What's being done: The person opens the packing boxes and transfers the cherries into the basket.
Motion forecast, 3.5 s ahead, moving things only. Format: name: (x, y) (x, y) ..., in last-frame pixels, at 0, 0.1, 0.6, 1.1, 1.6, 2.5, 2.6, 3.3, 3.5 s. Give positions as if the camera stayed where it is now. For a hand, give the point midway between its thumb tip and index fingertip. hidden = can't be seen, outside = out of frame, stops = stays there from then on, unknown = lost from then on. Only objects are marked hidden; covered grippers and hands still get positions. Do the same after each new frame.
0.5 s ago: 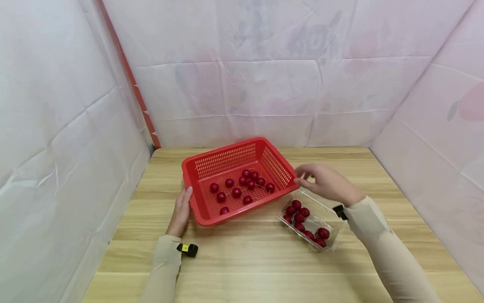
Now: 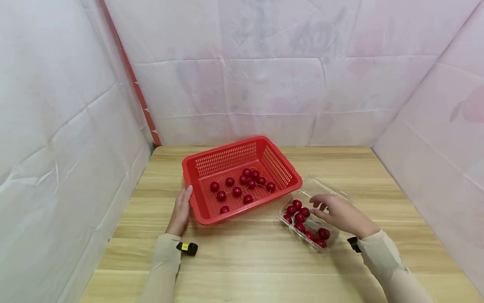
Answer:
dark red cherry: (300, 218) (300, 218) (300, 218) (300, 218) (299, 215) (311, 211) (315, 205) (303, 162) (292, 154)
right hand: (320, 210) (320, 214) (318, 227) (312, 228) (310, 220) (317, 216) (322, 211) (309, 164) (297, 157)

